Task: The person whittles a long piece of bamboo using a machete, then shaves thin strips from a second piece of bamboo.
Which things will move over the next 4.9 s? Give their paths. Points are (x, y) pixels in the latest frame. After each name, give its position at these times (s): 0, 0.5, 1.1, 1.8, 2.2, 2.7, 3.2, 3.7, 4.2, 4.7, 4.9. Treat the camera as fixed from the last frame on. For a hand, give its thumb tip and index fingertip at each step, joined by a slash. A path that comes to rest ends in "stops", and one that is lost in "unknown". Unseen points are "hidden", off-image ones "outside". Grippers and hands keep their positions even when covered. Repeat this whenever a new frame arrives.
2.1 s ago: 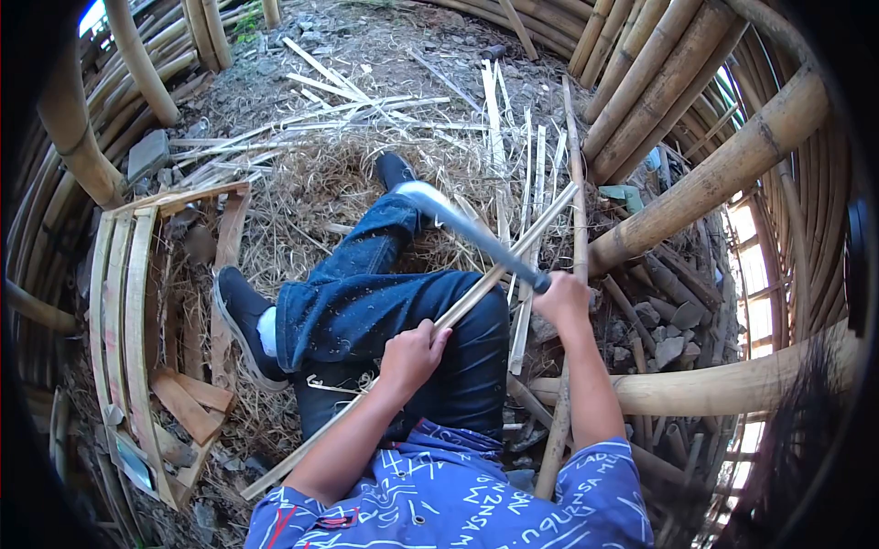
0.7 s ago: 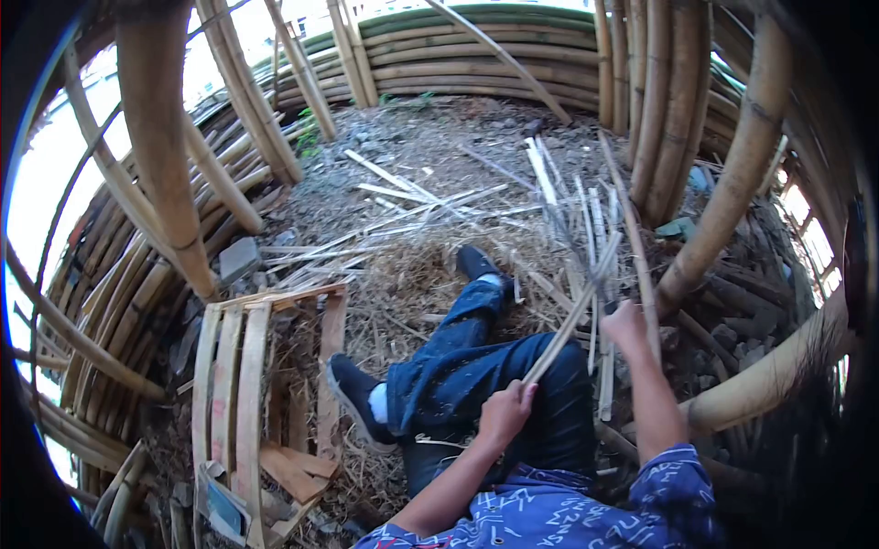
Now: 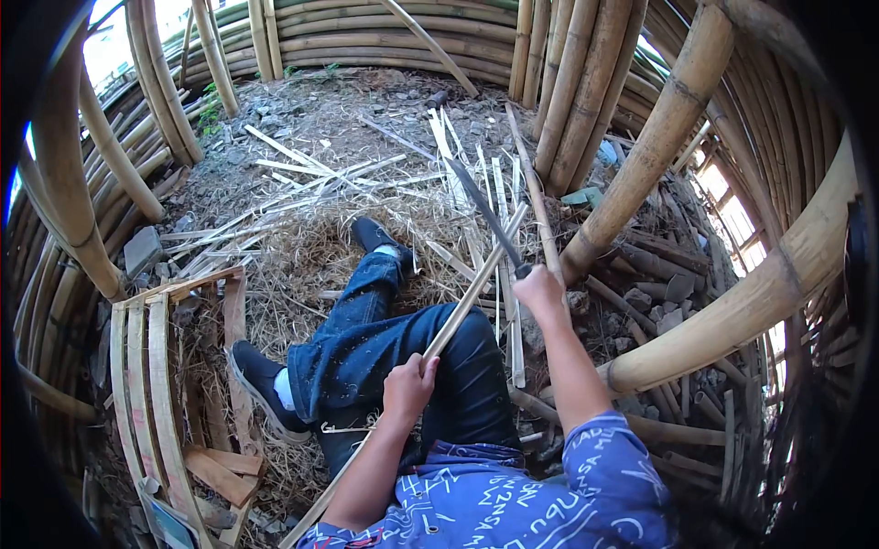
machete with dark handle: (492, 224) (466, 275) (482, 243) (468, 281) (478, 251) (467, 268) (462, 273) (488, 237) (507, 220) (506, 216) (492, 230)
right hand: (524, 278)/(529, 277) (518, 309)/(525, 304) (511, 297)/(517, 297) (521, 302)/(530, 294) (519, 295)/(526, 293) (519, 298)/(524, 294) (516, 303)/(522, 300) (523, 287)/(527, 285) (537, 265)/(544, 265) (535, 264)/(540, 264) (523, 280)/(528, 280)

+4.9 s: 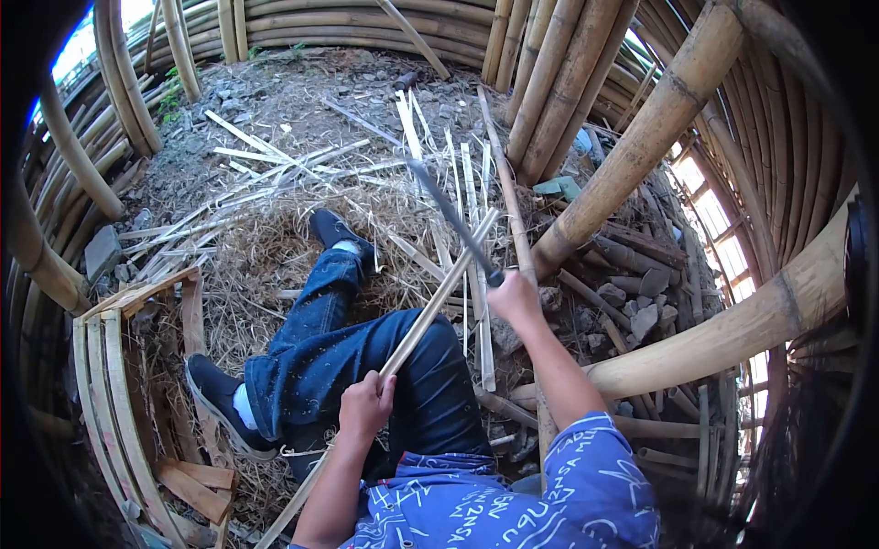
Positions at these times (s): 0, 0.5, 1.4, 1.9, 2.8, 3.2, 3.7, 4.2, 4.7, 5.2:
machete with dark handle: (460, 228) (474, 214) (433, 276) (462, 244) (479, 228) (424, 292) (461, 252) (453, 244) (474, 235) (424, 279)
right hand: (493, 284)/(499, 282) (513, 265)/(520, 262) (492, 303)/(498, 298) (501, 289)/(507, 288) (515, 281)/(523, 278) (490, 322)/(494, 312) (512, 297)/(520, 291) (501, 291)/(508, 289) (513, 287)/(519, 285) (489, 316)/(492, 310)

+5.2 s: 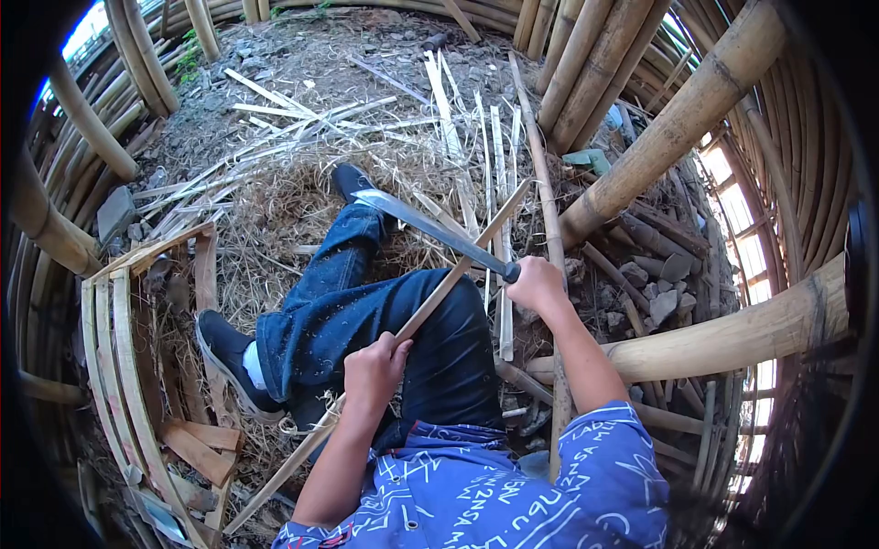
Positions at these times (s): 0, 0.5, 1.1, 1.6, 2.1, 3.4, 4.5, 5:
machete with dark handle: (450, 239) (506, 197) (452, 246) (502, 196) (507, 192) (510, 183) (506, 278) (563, 252)
left hand: (409, 338)/(391, 348) (411, 341)/(391, 351) (408, 344)/(390, 353) (405, 347)/(387, 356) (404, 350)/(386, 358) (404, 350)/(384, 358) (410, 338)/(395, 354) (421, 341)/(410, 345)
right hand: (515, 282)/(518, 276) (552, 250)/(559, 247) (520, 280)/(522, 275) (547, 252)/(550, 249) (550, 245)/(554, 243) (550, 241)/(555, 237) (491, 314)/(493, 318) (514, 307)/(517, 306)

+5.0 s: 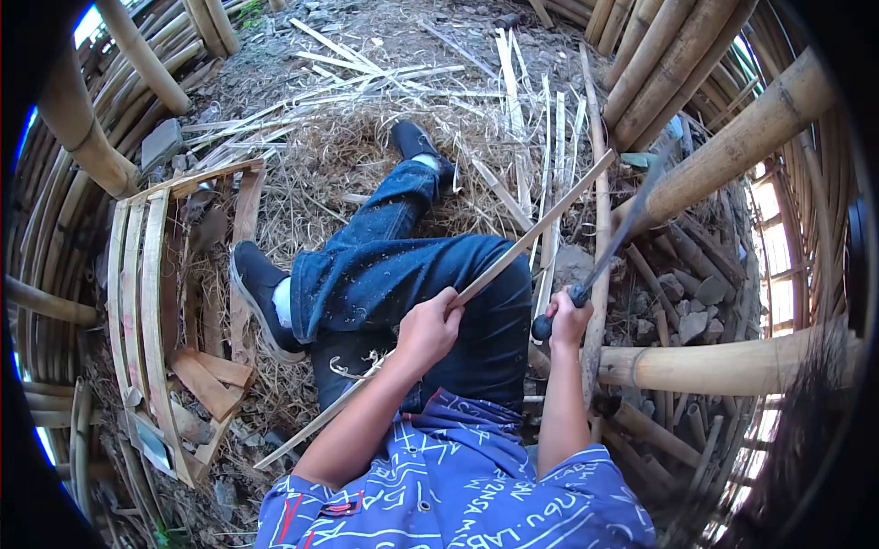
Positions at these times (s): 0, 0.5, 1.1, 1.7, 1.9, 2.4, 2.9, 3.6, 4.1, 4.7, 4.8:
machete with dark handle: (615, 243) (467, 247) (493, 239) (547, 211) (475, 236) (543, 206) (557, 196) (583, 183) (538, 199) (539, 198) (523, 206)
long flat bamboo strip: (445, 309) (448, 307) (448, 309) (438, 316) (435, 315) (434, 316) (434, 318) (433, 318) (433, 321) (433, 321) (426, 317)
left hand: (462, 303)/(450, 305) (459, 304)/(454, 306) (461, 304)/(452, 309) (450, 310)/(439, 314) (447, 309)/(437, 313) (448, 309)/(439, 313) (445, 313)/(435, 318) (445, 314)/(436, 318) (447, 314)/(436, 318) (445, 316)/(434, 324) (438, 311)/(425, 321)
right hand: (558, 289)/(561, 288) (523, 310)/(530, 303) (551, 289)/(558, 285) (567, 285)/(573, 283) (530, 298)/(537, 294) (570, 281)/(574, 280) (590, 267)/(594, 264) (604, 256)/(607, 255) (581, 260)/(588, 255) (549, 278)/(554, 279) (544, 284)/(549, 283)

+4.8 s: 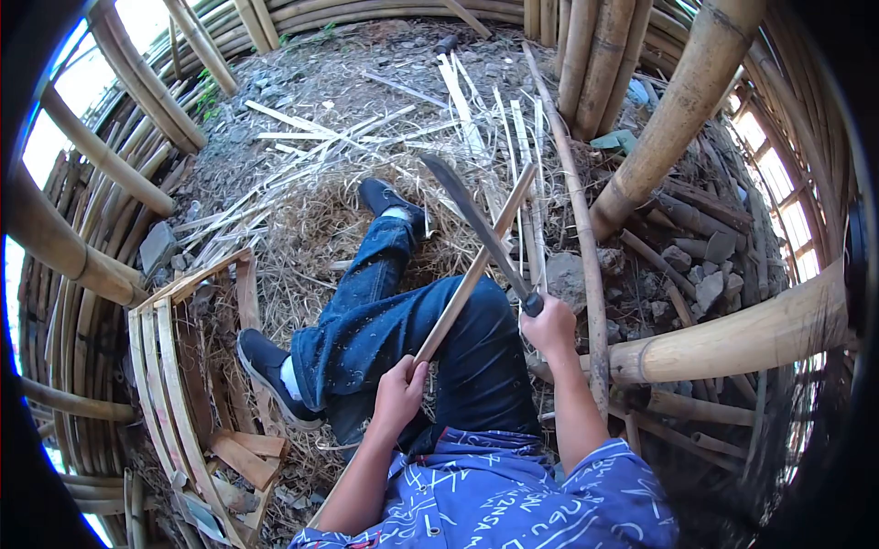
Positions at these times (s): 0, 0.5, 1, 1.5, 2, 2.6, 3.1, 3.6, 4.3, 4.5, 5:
machete with dark handle: (486, 236) (498, 221) (450, 300) (487, 246) (527, 193) (551, 162) (563, 225) (518, 236) (455, 271) (451, 270) (523, 191)
long flat bamboo strip: (415, 368) (374, 361) (440, 370) (443, 371) (443, 369) (440, 373) (437, 367) (441, 354) (442, 354) (440, 353) (428, 370)
left hand: (424, 360)/(417, 371) (388, 347)/(388, 363) (460, 352)/(445, 382) (457, 354)/(445, 383) (456, 355)/(442, 386) (449, 362)/(438, 394) (449, 350)/(438, 373) (447, 342)/(438, 377) (450, 342)/(440, 377) (448, 340)/(439, 376) (437, 356)/(428, 392)
right hand: (526, 307)/(532, 304) (522, 314)/(529, 314) (522, 336)/(526, 324) (551, 291)/(557, 287) (582, 239)/(590, 233) (586, 213)/(595, 213) (546, 281)/(547, 287) (540, 320)/(546, 316) (527, 303)/(536, 293) (526, 298)/(533, 287) (575, 237)/(583, 232)

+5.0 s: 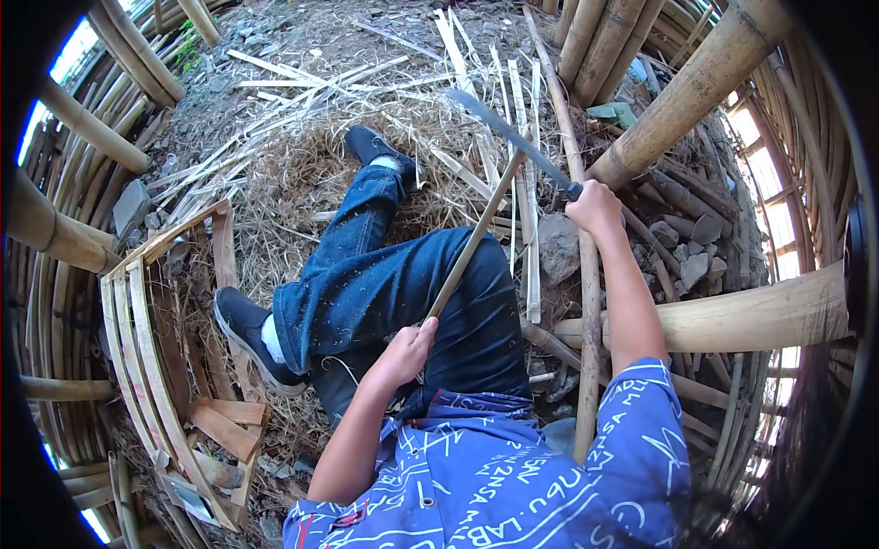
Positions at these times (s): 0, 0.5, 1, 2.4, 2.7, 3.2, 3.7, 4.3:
machete with dark handle: (526, 147) (461, 202) (458, 208) (439, 245) (440, 244) (471, 183) (496, 157) (514, 120)
long flat bamboo strip: (423, 328) (434, 318) (435, 323) (439, 312) (441, 312) (440, 313) (440, 316) (440, 320)
left hand: (433, 314)/(422, 353) (446, 303)/(436, 338) (448, 308)/(441, 333) (454, 301)/(434, 319) (454, 301)/(437, 319) stops
right hand: (578, 199)/(584, 195) (533, 257)/(533, 247) (535, 238)/(541, 227) (513, 292)/(517, 280) (522, 277)/(526, 267) (540, 227)/(544, 220) (559, 196)/(566, 192) (569, 162)/(576, 161)

